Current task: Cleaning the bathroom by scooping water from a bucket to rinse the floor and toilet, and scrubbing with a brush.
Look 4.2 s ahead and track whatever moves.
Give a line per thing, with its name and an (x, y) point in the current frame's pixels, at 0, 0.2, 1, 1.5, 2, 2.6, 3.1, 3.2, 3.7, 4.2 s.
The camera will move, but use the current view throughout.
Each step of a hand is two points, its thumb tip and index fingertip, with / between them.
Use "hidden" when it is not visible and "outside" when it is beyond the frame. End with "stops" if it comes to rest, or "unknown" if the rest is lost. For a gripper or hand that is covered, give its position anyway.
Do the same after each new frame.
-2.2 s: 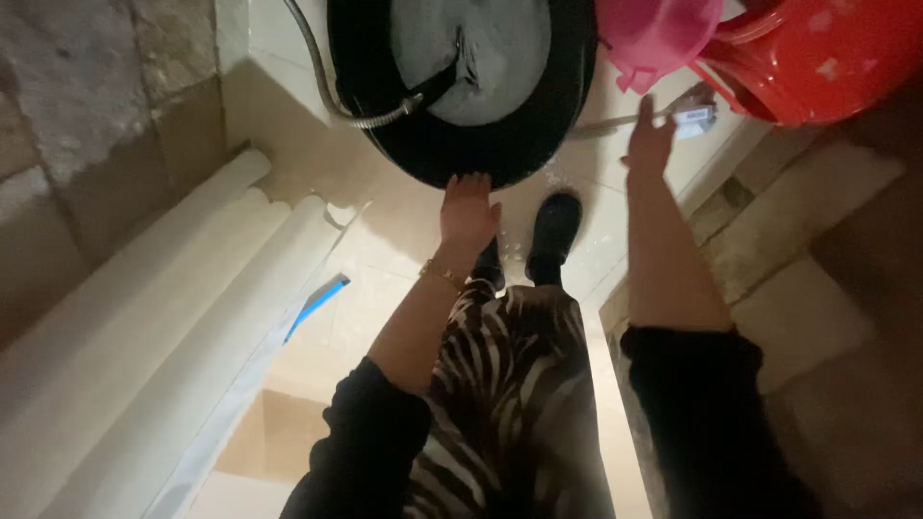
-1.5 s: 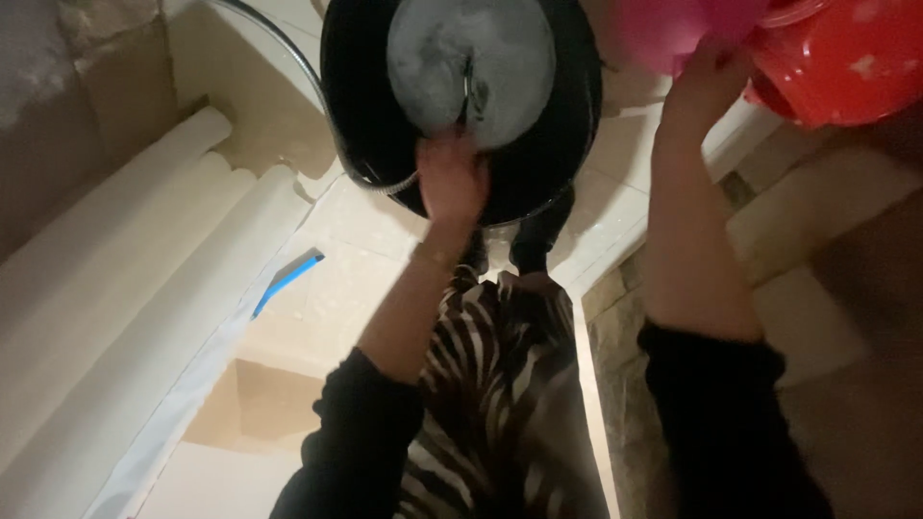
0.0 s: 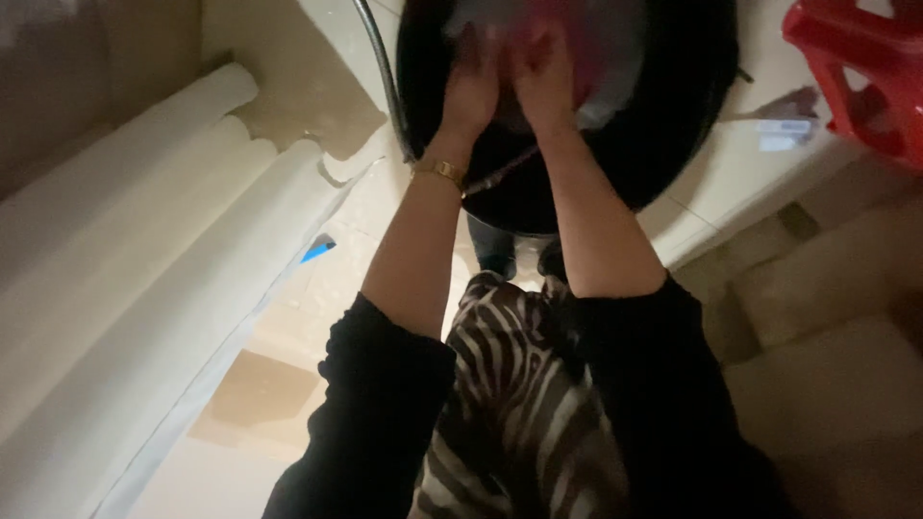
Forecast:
pink plastic jug: (537, 50) (520, 41) (583, 52) (645, 239) (630, 503) outside outside outside outside outside
left hand: (485, 33)/(484, 21) (485, 34)/(444, 0) (525, 98)/(500, 37) (581, 260)/(579, 207) outside/(610, 488) outside outside outside outside outside
right hand: (518, 45)/(523, 44) (545, 54)/(547, 58) (594, 137)/(615, 151) (637, 373)/(646, 379) outside outside outside outside outside outside

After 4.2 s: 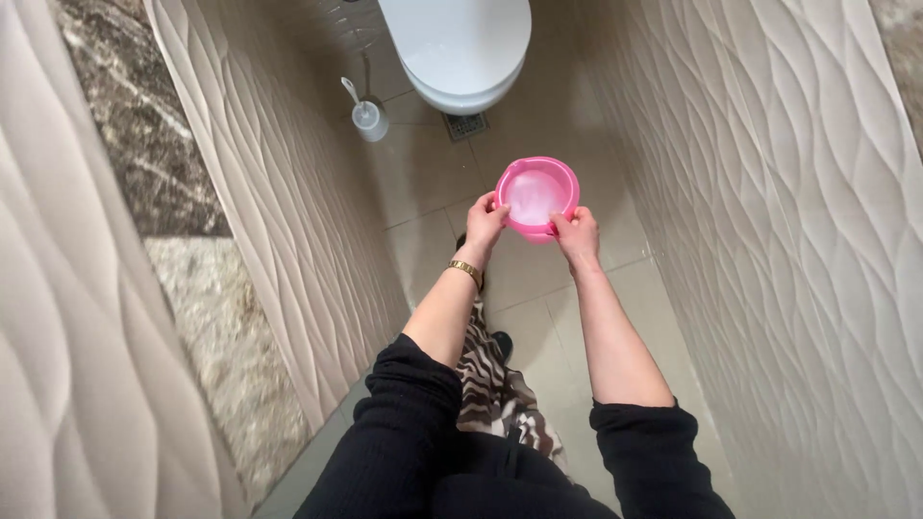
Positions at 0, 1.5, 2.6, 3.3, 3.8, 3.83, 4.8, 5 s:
pink plastic jug: (538, 198) outside outside outside (463, 72) (463, 79) (447, 379) (415, 426)
left hand: (511, 205)/(501, 196) (435, 108)/(434, 114) (419, 52)/(417, 64) (433, 94)/(431, 102) (442, 158)/(438, 164) (443, 162)/(439, 167) (429, 402)/(434, 400) (405, 443)/(412, 438)
right hand: (552, 216)/(558, 216) outside outside outside (474, 88)/(483, 90) (476, 95)/(485, 97) (442, 381)/(450, 371) (412, 429)/(419, 418)

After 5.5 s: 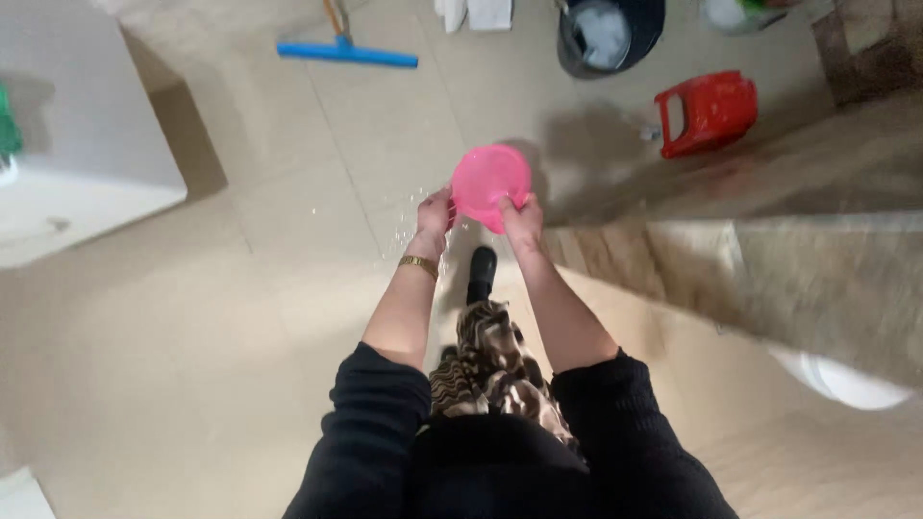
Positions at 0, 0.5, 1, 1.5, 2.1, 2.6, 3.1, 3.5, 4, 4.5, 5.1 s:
pink plastic jug: (490, 185) (514, 67) (592, 9) (609, 12) (588, 45) (573, 44) (564, 27) (600, 13) (602, 9) (555, 81) (491, 273)
left hand: (454, 181)/(455, 191) (458, 77)/(458, 88) outside/(512, 9) (572, 3)/(561, 14) (566, 45)/(568, 35) (541, 69)/(535, 62) (553, 7)/outside outside outside (572, 56)/(571, 55) (520, 258)/(514, 249)
right hand: (507, 194)/(515, 199) (520, 78)/(538, 83) (589, 22)/(604, 32) (602, 25)/(617, 27) (572, 48)/(582, 47) (557, 37)/(558, 53) (566, 41)/(571, 53) (599, 31)/(603, 34) (593, 39)/(594, 40) (545, 113)/(546, 114) (467, 295)/(467, 299)

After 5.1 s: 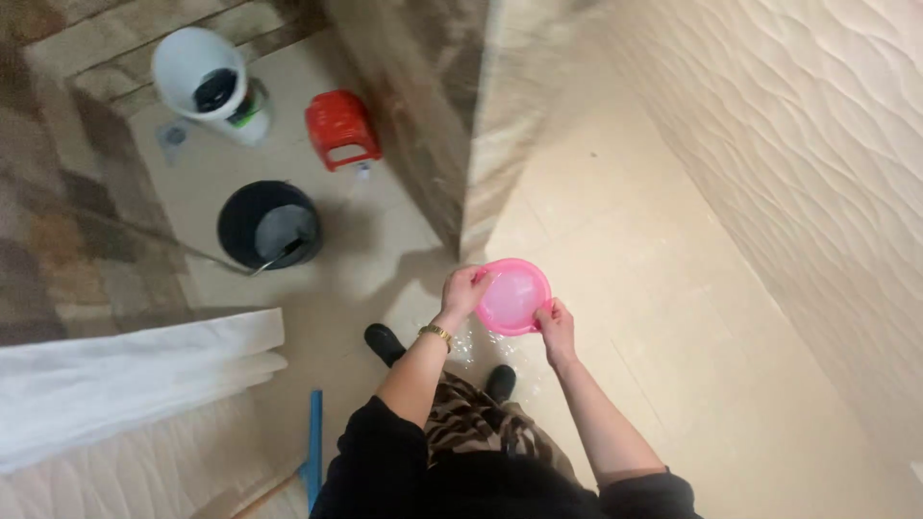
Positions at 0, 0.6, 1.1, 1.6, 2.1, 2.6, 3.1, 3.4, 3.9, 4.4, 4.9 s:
pink plastic jug: (512, 296) (610, 264) (641, 185) (718, 94) (728, 48) outside outside outside outside outside outside
left hand: (496, 273)/(488, 279) (604, 234)/(590, 240) (638, 154)/(625, 158) (712, 65)/(695, 62) (703, 46)/(687, 47) outside outside outside outside outside (464, 4)/(460, 14)
right hand: (535, 314)/(539, 314) (624, 292)/(629, 290) (652, 212)/(658, 211) (729, 121)/(733, 120) (740, 49)/(744, 54) outside outside outside outside outside outside

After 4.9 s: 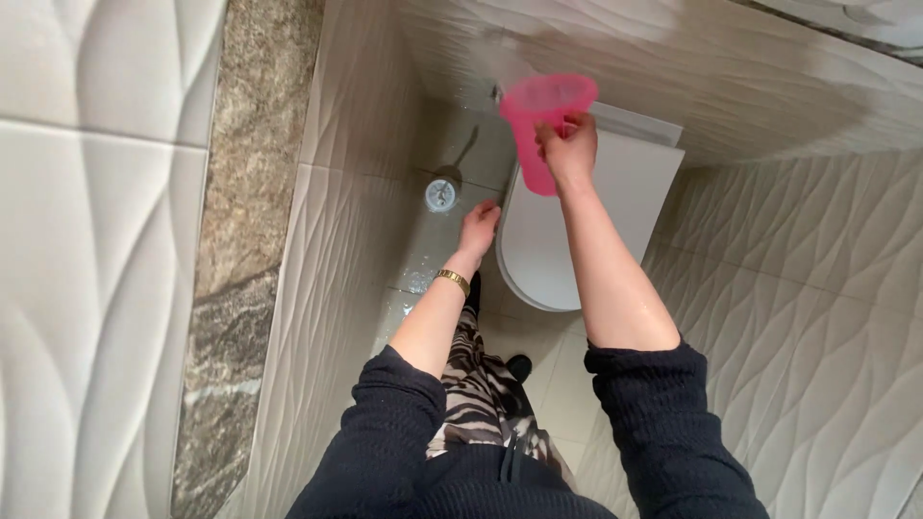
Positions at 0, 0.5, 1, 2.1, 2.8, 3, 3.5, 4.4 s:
pink plastic jug: (547, 127) (535, 181) (468, 219) (448, 429) outside outside (181, 513) (71, 439)
left hand: (499, 208)/(495, 203) (470, 187)/(484, 197) (436, 249)/(446, 244) (430, 422)/(426, 424) outside outside (177, 513)/(186, 506) (50, 440)/(78, 425)
right hand: (539, 125)/(562, 117) (510, 187)/(529, 169) (437, 214)/(457, 197) (445, 449)/(462, 441) outside outside outside (46, 468)/(89, 459)

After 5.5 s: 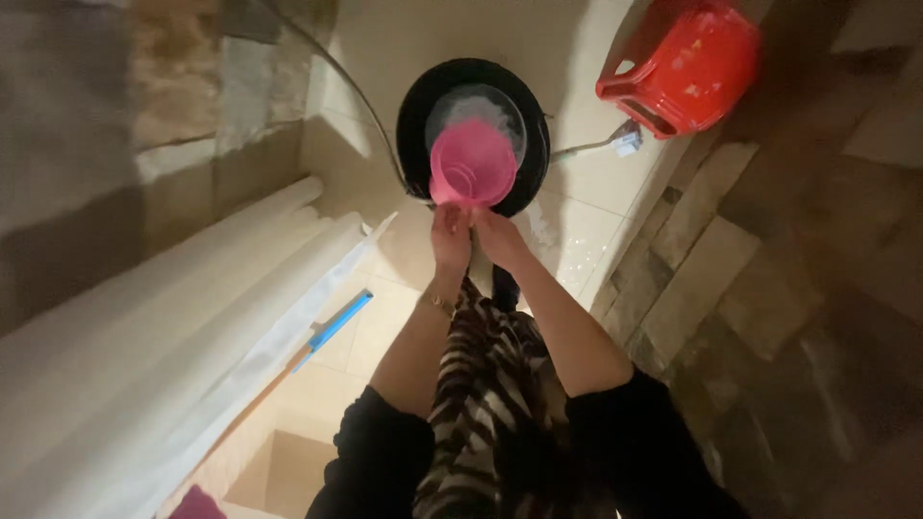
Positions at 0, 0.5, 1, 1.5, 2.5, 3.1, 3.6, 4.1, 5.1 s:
pink plastic jug: (473, 164) (461, 152) (460, 142) (494, 122) (490, 236) (520, 399) outside outside outside
left hand: (464, 208)/(459, 202) (475, 145)/(460, 150) (477, 133)/(463, 148) (483, 143)/(476, 144) (481, 266)/(477, 260) (511, 422)/(493, 394) outside outside outside
right hand: (474, 201)/(470, 224) (464, 163)/(469, 175) (476, 145)/(480, 158) (492, 142)/(483, 141) (501, 280)/(495, 284) (521, 446)/(509, 436) outside outside outside

